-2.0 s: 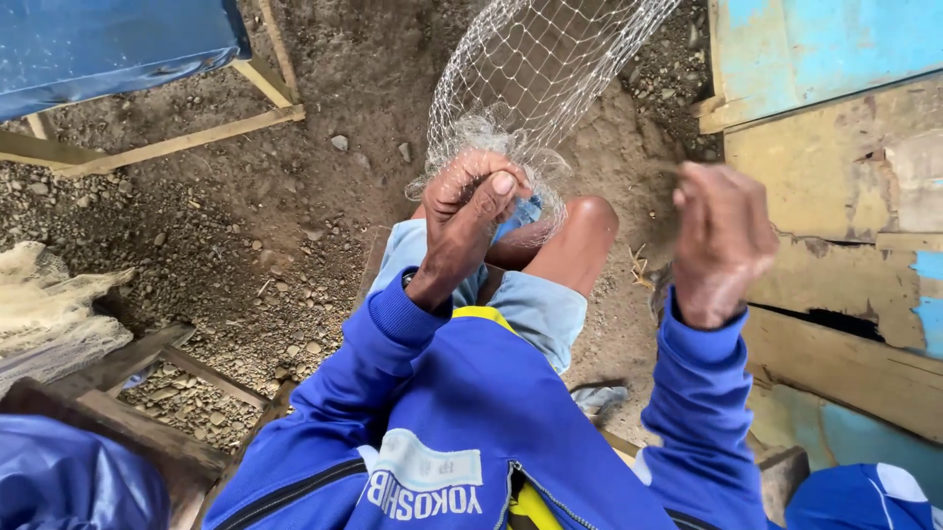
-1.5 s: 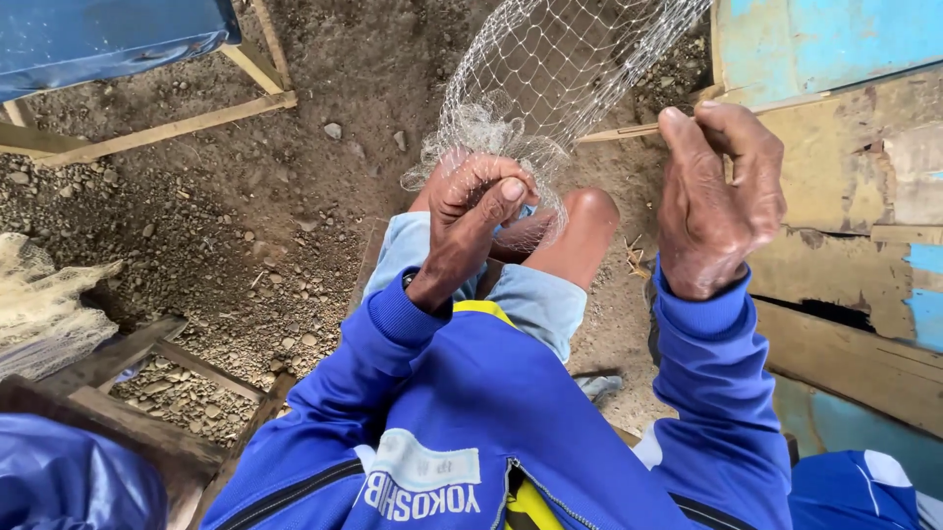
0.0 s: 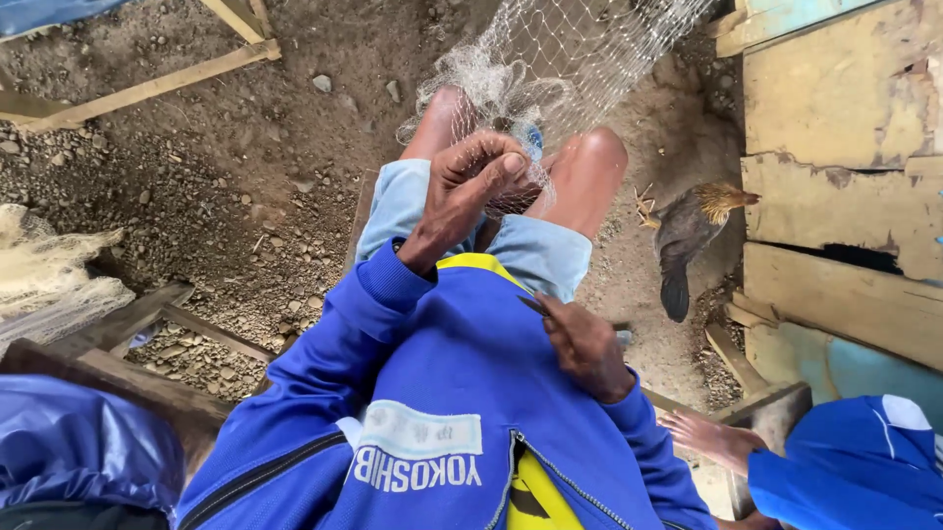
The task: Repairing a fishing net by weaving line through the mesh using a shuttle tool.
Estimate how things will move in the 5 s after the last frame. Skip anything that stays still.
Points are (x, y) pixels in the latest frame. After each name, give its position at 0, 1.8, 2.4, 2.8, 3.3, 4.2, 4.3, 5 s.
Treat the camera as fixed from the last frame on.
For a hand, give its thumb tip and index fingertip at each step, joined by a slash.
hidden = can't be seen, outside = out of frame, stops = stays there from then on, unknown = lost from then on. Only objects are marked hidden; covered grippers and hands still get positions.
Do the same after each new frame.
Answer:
white mesh fishing net: (553, 74) (526, 48) (541, 32) (546, 36) (537, 36) (520, 35) (519, 35) (529, 34)
wooden netting shuttle: (557, 315) (731, 40) (616, 141) (625, 111) (642, 98) (612, 87) (593, 115) (591, 122)
left hand: (524, 159)/(530, 162) (528, 156)/(523, 162) (540, 144)/(534, 142) (546, 146)/(540, 146) (541, 142)/(537, 146) (528, 145)/(540, 148) (540, 141)/(540, 145) (549, 137)/(549, 142)
right hand: (550, 323)/(537, 297) (726, 84)/(715, 66) (609, 135)/(607, 133) (616, 105)/(613, 100) (635, 83)/(610, 106) (592, 90)/(575, 101) (585, 108)/(586, 107) (571, 130)/(585, 125)

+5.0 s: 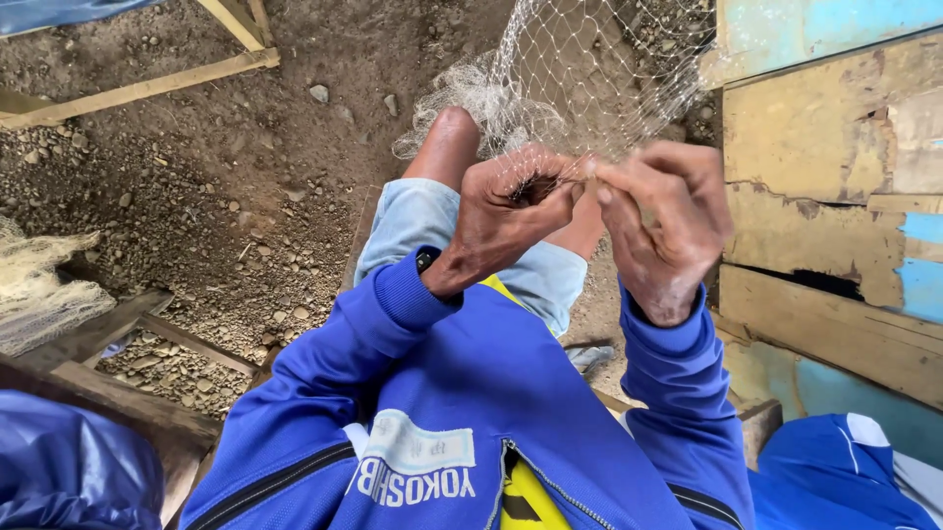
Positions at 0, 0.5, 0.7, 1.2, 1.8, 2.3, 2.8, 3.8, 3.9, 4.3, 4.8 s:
white mesh fishing net: (572, 88) (576, 91) (576, 87) (576, 87) (573, 89) (582, 94) (607, 136) (589, 157) (590, 158) (593, 163) (591, 169)
wooden netting shuttle: (626, 174) (722, 185) (713, 152) (742, 145) (683, 167) (648, 374) (507, 384) (509, 374) (506, 372) (526, 369) (590, 378)
left hand: (582, 183)/(584, 188) (589, 186)/(580, 197) (591, 179)/(541, 216) (590, 184)/(568, 208) (585, 184)/(582, 187) (571, 186)/(584, 184) (598, 220)/(603, 225) (578, 250)/(580, 253) (576, 254)/(578, 256) (574, 249)/(578, 247) (593, 250)/(596, 241)
right hand: (607, 180)/(620, 176) (694, 207)/(704, 201) (683, 160)/(687, 151) (700, 152)/(689, 151) (636, 203)/(630, 199) (635, 397)/(633, 394) (501, 371)/(490, 377) (502, 360)/(488, 362) (499, 358)/(486, 360) (514, 351)/(501, 353) (590, 373)/(576, 353)

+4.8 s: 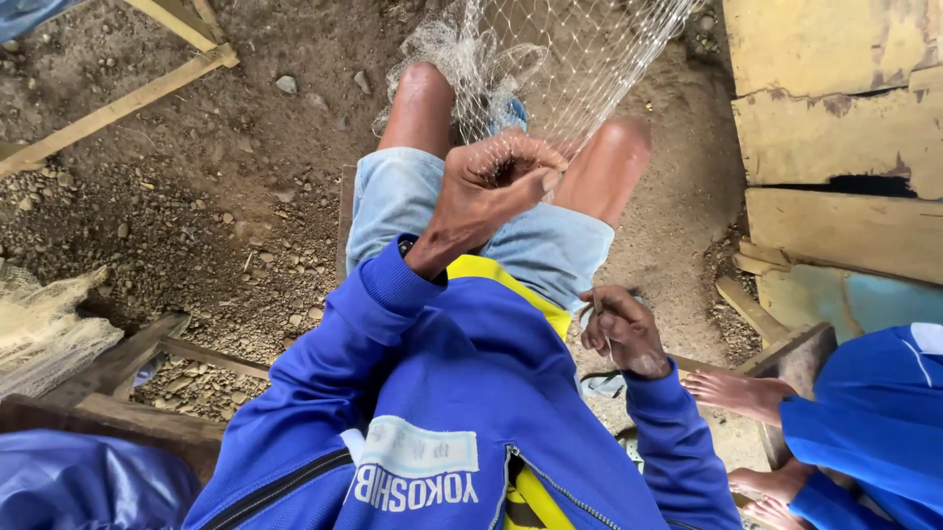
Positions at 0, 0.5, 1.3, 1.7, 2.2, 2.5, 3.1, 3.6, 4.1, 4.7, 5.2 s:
white mesh fishing net: (538, 71) (556, 86) (511, 67) (531, 62) (534, 49) (513, 35) (508, 42) (513, 48) (514, 54) (528, 54) (519, 46)
wooden netting shuttle: (601, 324) hidden hidden (621, 152) (573, 132) (548, 272) (608, 321) (563, 223) (558, 211) (832, 62) (702, 121)
left hand: (559, 169)/(562, 159) (562, 188)/(574, 188) (546, 163)/(534, 171) (565, 171)/(555, 168) (562, 154)/(558, 153) (541, 117)/(538, 111) (526, 104)/(539, 88) (531, 123)/(550, 101) (534, 135)/(550, 116) (545, 165)/(547, 153) (546, 149)/(549, 133)
right hand: (600, 319)/(583, 301) (516, 353)/(496, 331) (816, 85)/(806, 75) (618, 152)/(611, 146) (565, 154)/(565, 132) (559, 303)/(589, 280) (604, 297)/(582, 282) (551, 189)/(558, 168) (567, 164)/(562, 156) outside/(931, 44) outside

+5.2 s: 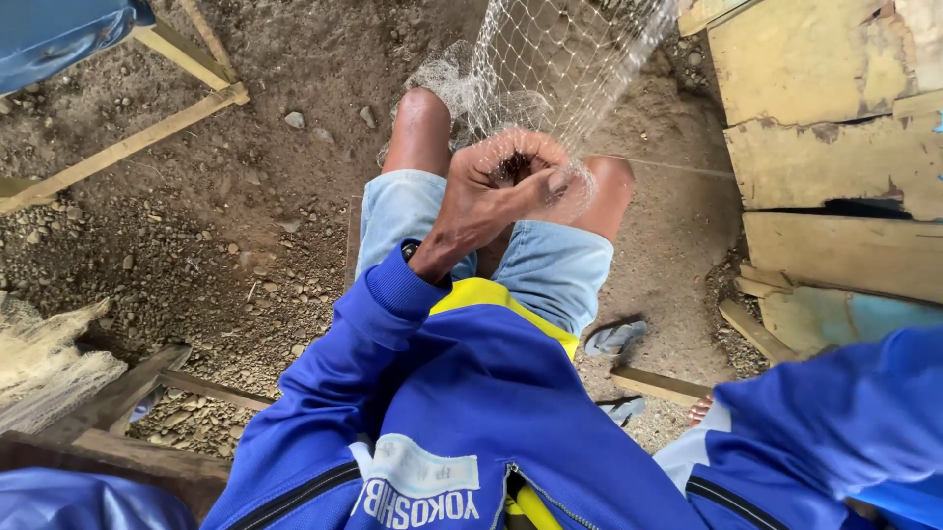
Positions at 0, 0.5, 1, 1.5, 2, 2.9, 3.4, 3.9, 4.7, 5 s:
white mesh fishing net: (542, 81) (565, 78) (547, 83) (530, 92) (519, 100) (537, 88) (535, 80) (558, 87) (558, 87) (539, 88)
wooden netting shuttle: (717, 149) (620, 193) (624, 194) (586, 218) (574, 249) (687, 373) (792, 487) (524, 395) (605, 207) (819, 346)
left hand: (569, 176)/(571, 161) (581, 188)/(588, 179) (566, 156)/(576, 145) (541, 134)/(549, 138) (526, 139)/(533, 146) (549, 164)/(548, 160) (564, 158)/(555, 159) (571, 183)/(572, 179) (569, 171)/(582, 174) (550, 164)/(564, 165)
right hand: outside (604, 151)/(589, 116) (571, 201)/(573, 186) (545, 209)/(562, 209) (547, 213)/(563, 217) unknown

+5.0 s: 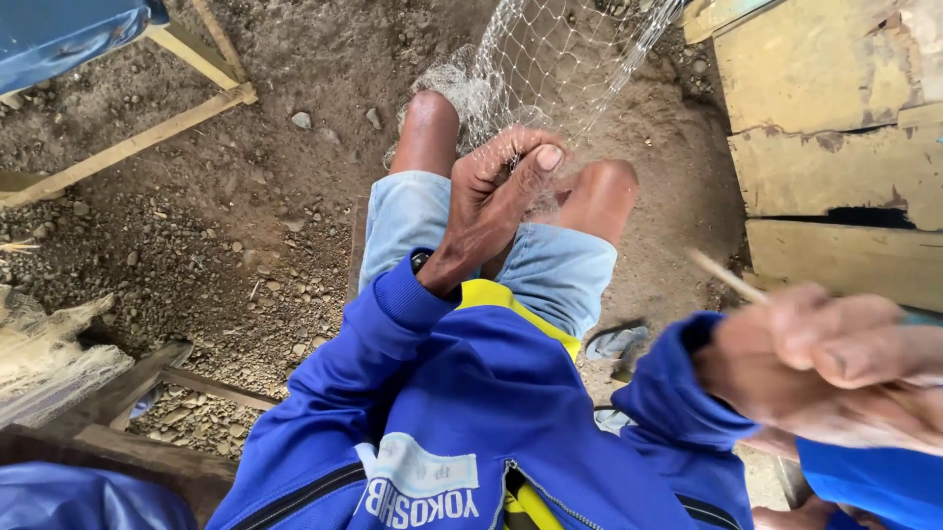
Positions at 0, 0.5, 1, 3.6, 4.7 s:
wooden netting shuttle: (818, 339) (630, 194) (657, 156) hidden (616, 170)
left hand: (553, 156)/(566, 158) (584, 214)/(573, 158) (570, 175)/(572, 160) (544, 153)/(551, 153) (558, 155)/(565, 171)
right hand: (900, 423)/(921, 384) (568, 210)/(587, 201) (630, 145)/(618, 148) unknown

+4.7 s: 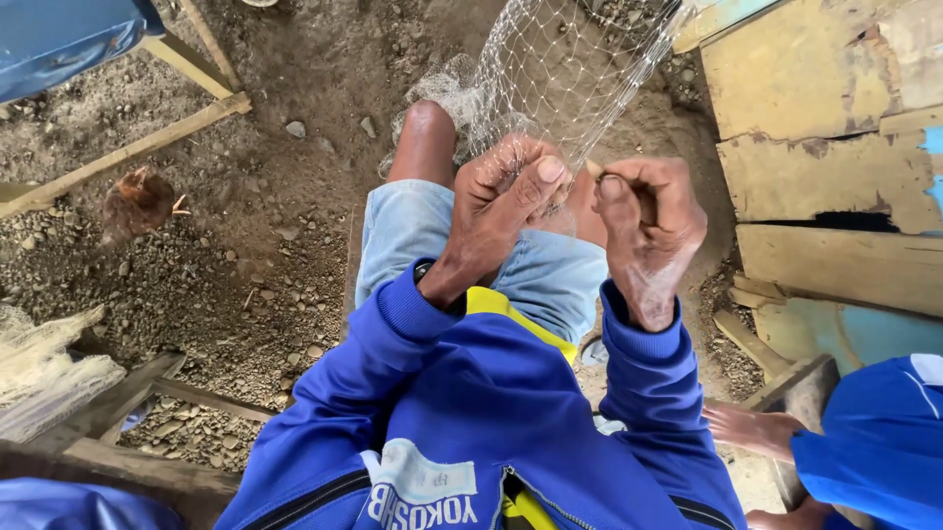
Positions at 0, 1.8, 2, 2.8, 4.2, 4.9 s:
white mesh fishing net: (548, 81) (547, 91) (528, 81) (527, 71) (537, 95) (540, 106)
wooden netting shuttle: (611, 180) hidden (869, 260) (752, 75) hidden (589, 360)
left hand: (556, 167)/(562, 181) (567, 173)/(568, 164) (549, 144)/(554, 136) (537, 154)/(545, 151) (531, 167)/(536, 164) (555, 195)/(563, 192)

